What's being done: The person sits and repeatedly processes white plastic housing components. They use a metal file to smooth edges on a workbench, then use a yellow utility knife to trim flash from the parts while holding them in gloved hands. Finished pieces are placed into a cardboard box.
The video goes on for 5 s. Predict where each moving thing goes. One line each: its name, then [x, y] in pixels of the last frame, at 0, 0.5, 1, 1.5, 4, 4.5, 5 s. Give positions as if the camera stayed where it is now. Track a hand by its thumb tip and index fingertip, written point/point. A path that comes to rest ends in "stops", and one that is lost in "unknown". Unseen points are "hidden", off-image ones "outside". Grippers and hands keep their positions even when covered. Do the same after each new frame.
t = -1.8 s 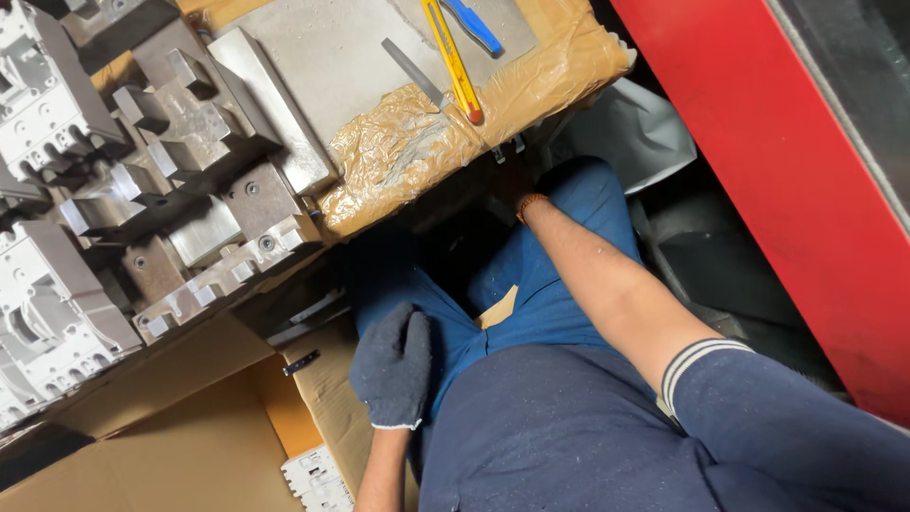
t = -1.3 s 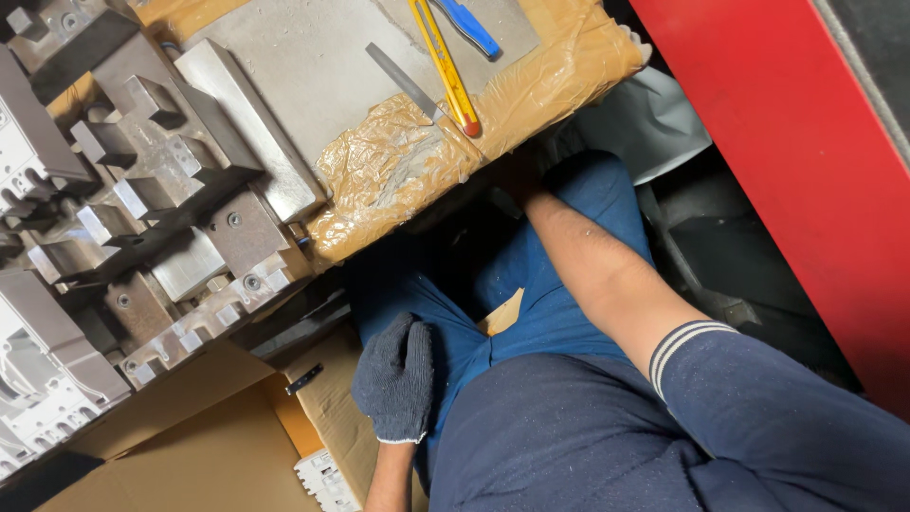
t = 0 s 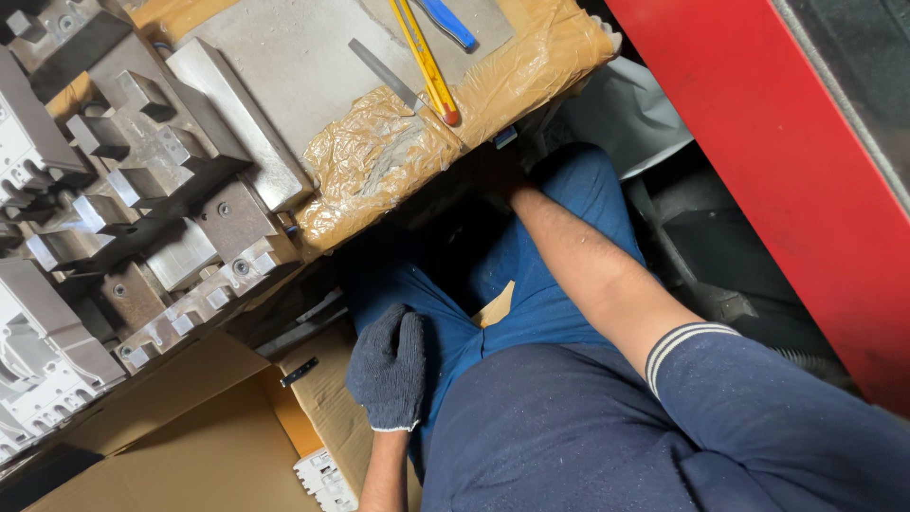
white plastic housing: hidden hidden hidden hidden hidden outside [492, 330]
red sliding machine door with window: [803, 164] [803, 164] [803, 164] outside outside outside outside
left hand: [413, 319]/[397, 308] [416, 316]/[403, 304] [756, 380]/[747, 330] outside outside [653, 360]/[575, 161] [522, 347]/[490, 298]
right hand: [455, 147]/[460, 124] [448, 182]/[447, 165] [486, 264]/[478, 251] [491, 257]/[485, 246] unknown

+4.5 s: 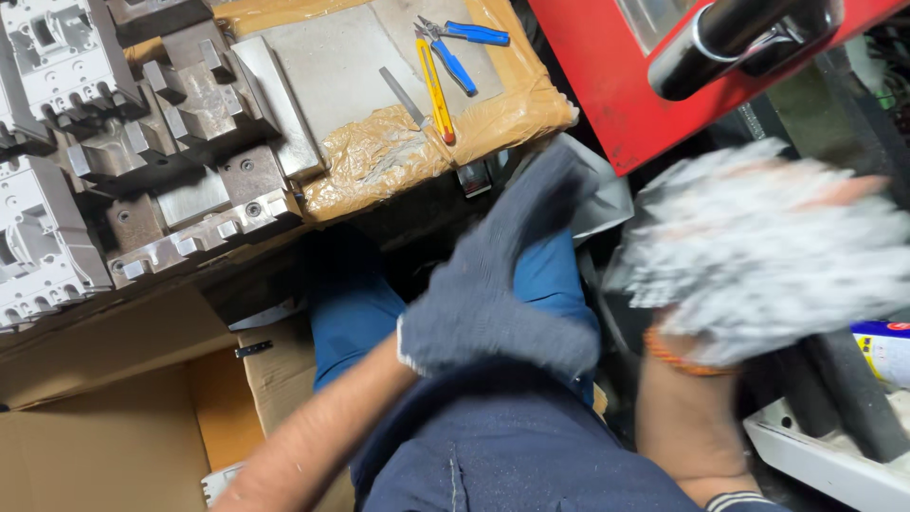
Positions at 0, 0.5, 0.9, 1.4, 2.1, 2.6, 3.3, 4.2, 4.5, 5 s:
white plastic housing: [775, 249] [454, 309] [453, 309] [468, 312] [427, 286] [398, 298] [392, 303] [381, 180] [384, 152] [388, 145]
blue-handled cutting pliers: [459, 47] [459, 47] [459, 47] [459, 47] [459, 47] [459, 47] [451, 37] [502, 241] [452, 276] [437, 207]
red sliding machine door with window: [682, 57] [655, 56] [725, 117] [775, 222] [722, 192] stops
left hand: [575, 314]/[537, 166] [477, 322]/[455, 285] [475, 313]/[451, 278] [495, 321]/[471, 280] [464, 316]/[420, 247] [358, 283]/[377, 272] [349, 296]/[365, 290] [403, 187]/[380, 153] [431, 94]/[395, 100] [434, 72]/[398, 89]
right hand: [725, 219]/[723, 182] [759, 7]/[690, 47] [868, 197]/[754, 203] outside/[908, 501] [483, 295]/[454, 299] [456, 173]/[456, 156] [452, 57]/[463, 22] [499, 236]/[489, 236] [441, 307]/[446, 257] [434, 222]/[438, 160]

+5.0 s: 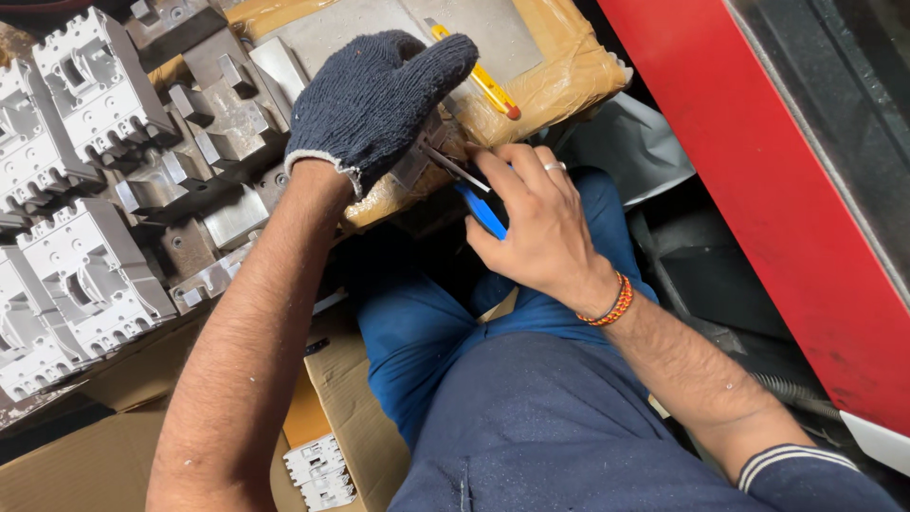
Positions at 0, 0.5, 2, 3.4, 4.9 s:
white plastic housing: [419, 139] [418, 144] [397, 96] [401, 144] [406, 132]
blue-handled cutting pliers: [478, 202] [468, 192] [580, 209] [469, 205] [614, 180]
left hand: [463, 53]/[424, 73] [465, 59]/[420, 67] [408, 101]/[386, 23] [430, 80]/[388, 66] [441, 76]/[391, 62]
right hand: [475, 217]/[474, 150] [479, 210]/[470, 158] [565, 218]/[573, 199] [457, 233]/[470, 169] [623, 157]/[610, 160]

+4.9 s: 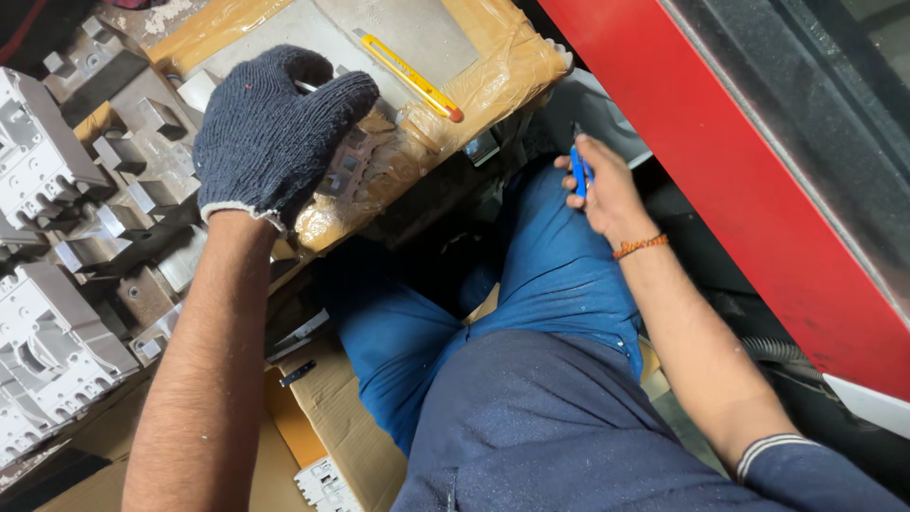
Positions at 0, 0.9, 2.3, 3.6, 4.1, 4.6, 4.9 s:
white plastic housing: [346, 149] [384, 243] [393, 313] [380, 149] stops
blue-handled cutting pliers: [579, 164] [547, 200] [416, 21] stops
flat metal file: [383, 108] [383, 108] [372, 94] [472, 264] [458, 253] [427, 194] [398, 168]
left hand: [369, 88]/[319, 79] [404, 262]/[364, 219] [399, 346]/[361, 301] [412, 91]/[379, 103] [422, 98]/[385, 96] [424, 101]/[387, 100] [423, 97]/[396, 106]
right hand: [586, 139]/[573, 142] [530, 214]/[538, 178] [395, 96]/[409, 97] [478, 268]/[491, 291] [467, 261]/[484, 285] [442, 210]/[463, 233] [403, 175]/[418, 198]

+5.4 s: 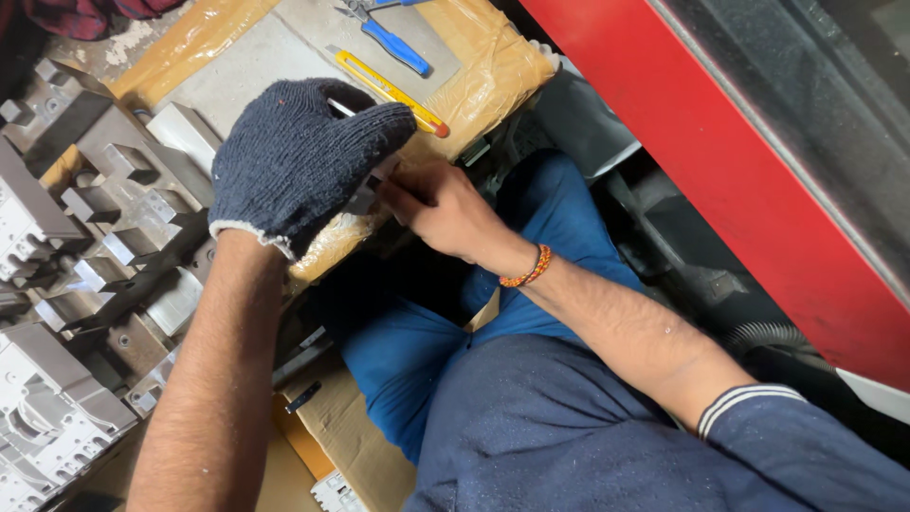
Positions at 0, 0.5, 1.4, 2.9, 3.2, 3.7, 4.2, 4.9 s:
white plastic housing: [363, 178] [357, 174] [362, 174] [324, 183] [359, 177] stops
flat metal file: [382, 179] [380, 178] [518, 193] [515, 190] [510, 210] [417, 218] [381, 183] [396, 206]
left hand: [403, 115]/[376, 132] [394, 111]/[371, 133] [392, 115]/outside [372, 161]/[325, 130] [388, 132]/[358, 121] [394, 96]/[367, 145] [407, 120]/[365, 126] [391, 118]/[366, 128]
right hand: [385, 190]/[404, 209] [384, 190]/[397, 202] [526, 203]/[537, 224] [522, 200]/[535, 220] [516, 223]/[526, 242] [435, 234]/[457, 253] [378, 191]/[388, 205] [411, 216]/[431, 240]

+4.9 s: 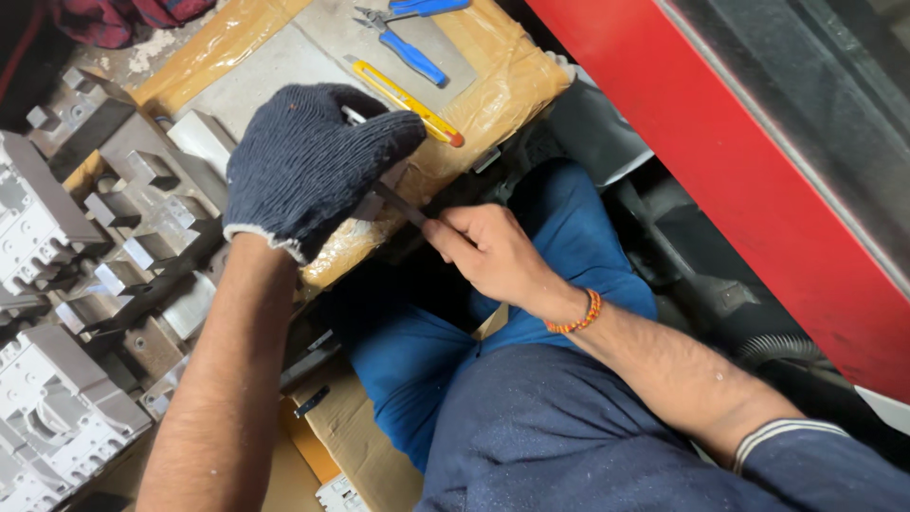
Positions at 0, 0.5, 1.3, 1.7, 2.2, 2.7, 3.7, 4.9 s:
white plastic housing: [373, 182] [375, 168] [371, 177] [419, 278] [403, 344] [411, 343] [428, 329] [364, 352]
flat metal file: [411, 213] [422, 205] [477, 258] [519, 235] [471, 120] [370, 133] stops
yellow utility knife: [408, 102] [408, 102] [408, 102] [408, 102] [408, 102] [378, 74] [550, 299] [500, 308]
left hand: [409, 127]/[384, 135] [415, 121]/[377, 134] [414, 135]/[377, 133] [445, 303]/[413, 256] [348, 340]/[374, 338] [359, 338]/[375, 339] [367, 328]/[395, 308] [374, 376]/[388, 315]
right hand: [425, 223]/[444, 247] [437, 213]/[463, 244] [491, 264]/[512, 286] [533, 248]/[531, 272] [489, 149]/[495, 155] [373, 101]/[394, 90] [515, 298]/[523, 297] [477, 303]/[467, 301]

